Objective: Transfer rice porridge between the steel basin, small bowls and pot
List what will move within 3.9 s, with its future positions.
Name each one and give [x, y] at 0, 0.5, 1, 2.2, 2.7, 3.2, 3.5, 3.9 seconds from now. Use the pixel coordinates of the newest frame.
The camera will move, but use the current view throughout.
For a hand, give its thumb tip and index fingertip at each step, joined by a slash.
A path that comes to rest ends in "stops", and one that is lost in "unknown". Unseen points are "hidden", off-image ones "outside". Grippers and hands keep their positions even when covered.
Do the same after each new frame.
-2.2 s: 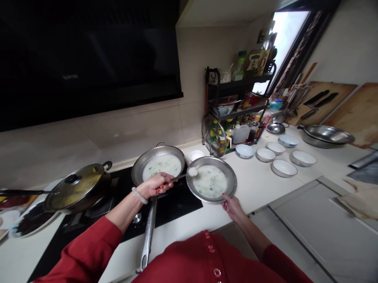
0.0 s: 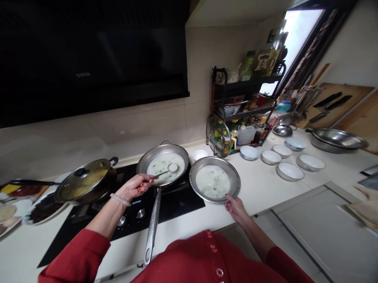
small steel ladle: [165, 172] [186, 170] [196, 173] [163, 172] [166, 170] [183, 175] [194, 178] [178, 164]
left hand: [152, 180]/[155, 175] [173, 179]/[174, 177] [186, 188]/[190, 186] [150, 181]/[152, 176] [152, 179]/[156, 174] unknown

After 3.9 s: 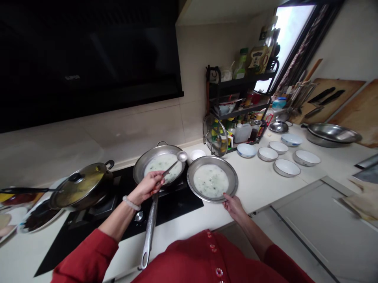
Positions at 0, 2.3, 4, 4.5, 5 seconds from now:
small steel ladle: [174, 165] [193, 175] hidden [187, 176] [189, 169]
left hand: [166, 178]/[168, 177] [181, 191]/[186, 188] unknown

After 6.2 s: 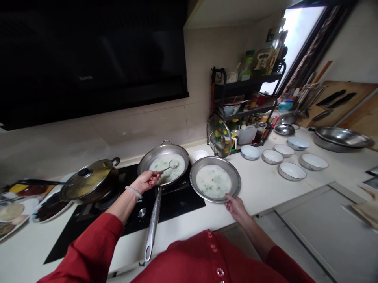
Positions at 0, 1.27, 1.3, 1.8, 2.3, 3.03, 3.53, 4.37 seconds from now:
small steel ladle: [167, 168] [193, 178] [194, 178] [181, 164] [160, 173] [163, 170] [186, 174] [178, 161]
left hand: [160, 172]/[160, 170] [184, 186]/[188, 184] [184, 187]/[188, 186] [174, 176]/[176, 177] [153, 181]/[154, 181] [151, 179]/[154, 174] [175, 181]/[177, 179] [170, 174]/[172, 171]

